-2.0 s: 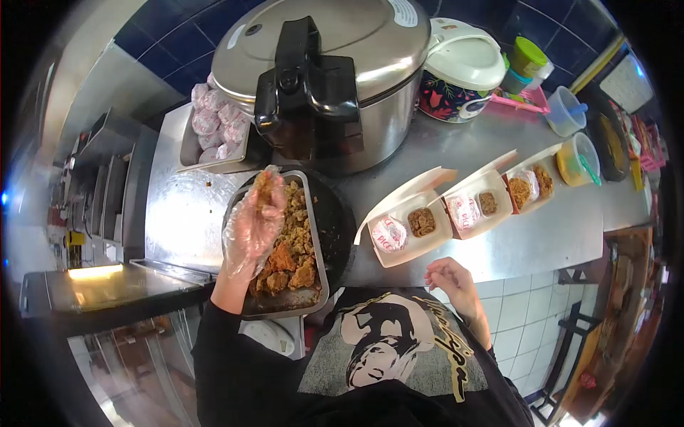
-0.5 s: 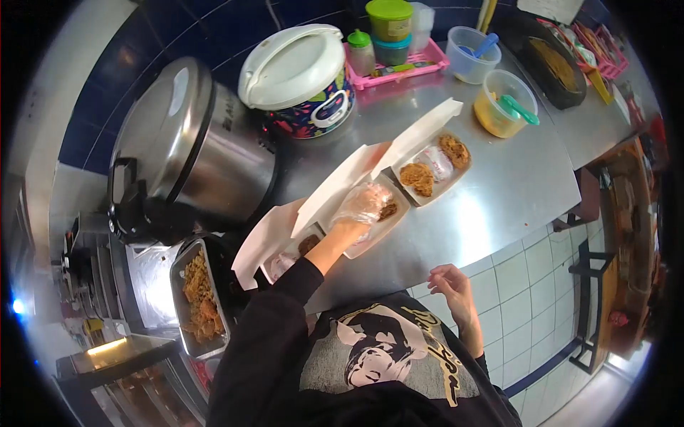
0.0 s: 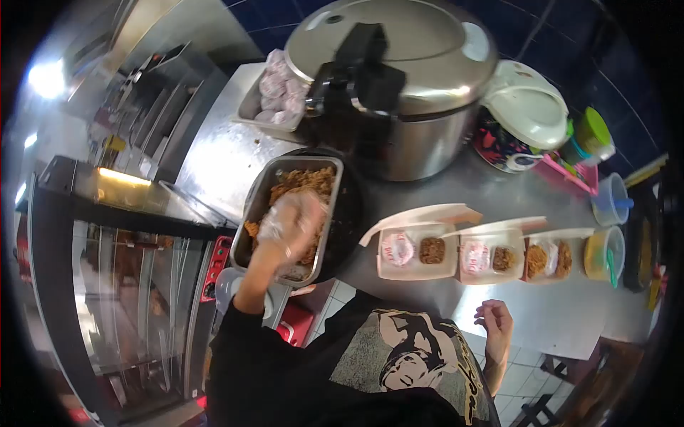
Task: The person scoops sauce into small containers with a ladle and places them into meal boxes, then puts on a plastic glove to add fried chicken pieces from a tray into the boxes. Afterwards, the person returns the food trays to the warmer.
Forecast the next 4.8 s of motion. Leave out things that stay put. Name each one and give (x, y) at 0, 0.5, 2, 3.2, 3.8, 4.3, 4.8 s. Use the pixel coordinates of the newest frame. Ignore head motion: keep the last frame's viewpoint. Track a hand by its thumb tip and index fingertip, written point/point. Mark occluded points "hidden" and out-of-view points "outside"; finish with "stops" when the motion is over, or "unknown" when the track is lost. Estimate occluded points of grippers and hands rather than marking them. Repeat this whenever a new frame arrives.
small fried chicken piece: hidden hidden (331, 171) (291, 166) (321, 207) (502, 249) (502, 253)
left hand: (324, 203)/(320, 218) (308, 174)/(304, 169) (326, 175)/(330, 173) (274, 162)/(288, 152) (299, 193)/(317, 177) (510, 256)/(506, 251) (506, 250)/(508, 244)
right hand: (486, 308)/(483, 305) (439, 300)/(437, 296) (440, 290)/(438, 287) (431, 291)/(430, 287) (457, 312)/(455, 307) (499, 337)/(496, 333) (507, 343)/(505, 339)

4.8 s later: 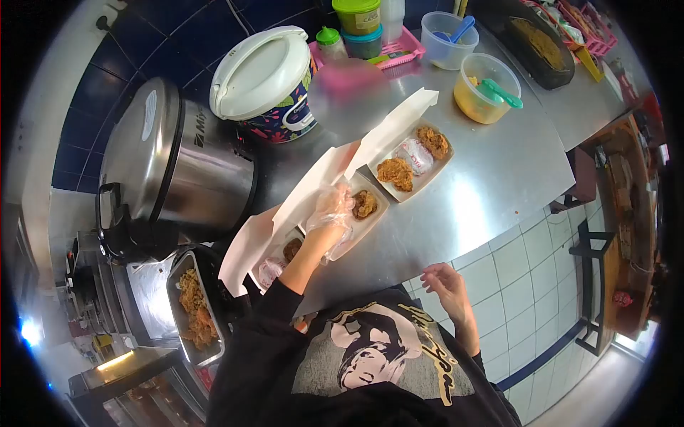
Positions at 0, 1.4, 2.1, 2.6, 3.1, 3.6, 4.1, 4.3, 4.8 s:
small fried chicken piece: hidden hidden hidden (185, 275) (182, 275) (155, 300) (327, 236) (365, 209) (352, 216)
left hand: (349, 199)/(348, 191) (248, 271)/(250, 261) (167, 289)/(168, 283) (186, 285)/(186, 277) (177, 280)/(181, 273) (148, 303)/(155, 288) (327, 238)/(327, 229) (362, 215)/(361, 205) (354, 235)/(351, 218)
right hand: (428, 275)/(425, 272) (348, 276)/(345, 269) unknown

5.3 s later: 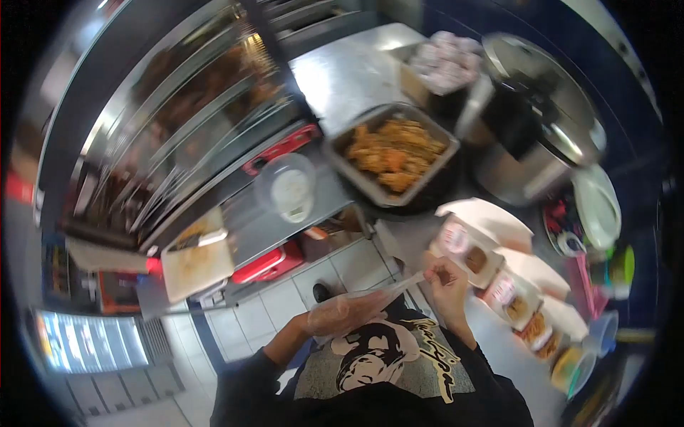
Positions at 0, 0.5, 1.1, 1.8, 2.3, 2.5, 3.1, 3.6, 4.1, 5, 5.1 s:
metal tray of fried chicken: (392, 153) (392, 153) (392, 153) (376, 156) (195, 248) (128, 249) (101, 217) (99, 211) (84, 187) (91, 169) (91, 169)
metal tray of dark food: hidden (85, 188) (85, 188) (85, 188) (85, 188) (84, 190) (79, 198) (76, 204) (66, 214) stops
sliding glass warmer door: hidden (136, 140) (136, 140) (136, 140) (136, 140) (136, 140) (136, 140) (136, 140) (136, 140) (143, 142) (131, 154)
left hand: (346, 310)/(377, 298) (177, 301)/(186, 286) (169, 261)/(177, 258) (124, 210)/(110, 207) (89, 211)/(81, 207) (82, 203)/(76, 197) (76, 205)/(74, 200) (75, 208)/(74, 203) (76, 215)/(67, 208) (60, 229)/(55, 226) (50, 237)/(45, 236)
right hand: (425, 272)/(429, 273) (213, 237)/(206, 228) (215, 254)/(215, 242) (363, 205)/(381, 194) (197, 317)/(204, 299) (125, 293)/(128, 286) (100, 258)/(103, 243) (96, 249)/(103, 230) (73, 195)/(86, 189) (136, 196)/(137, 181) (129, 207)/(128, 191)

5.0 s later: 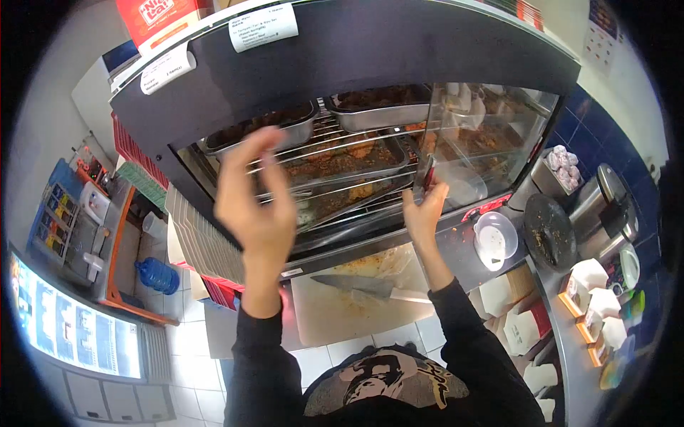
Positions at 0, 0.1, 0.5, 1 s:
sliding glass warmer door: (483, 147) (466, 147) (368, 179) (295, 191)
white paper order receipt: (168, 68) (168, 68) (168, 68) (165, 174)
left hand: (269, 151)/(269, 132) (199, 147)/(180, 132) (156, 74)/(110, 88) (139, 184)/(110, 167)
right hand: (406, 194)/(428, 177) (392, 204)/(413, 182) (303, 250)/(311, 208) (256, 253)/(251, 220)

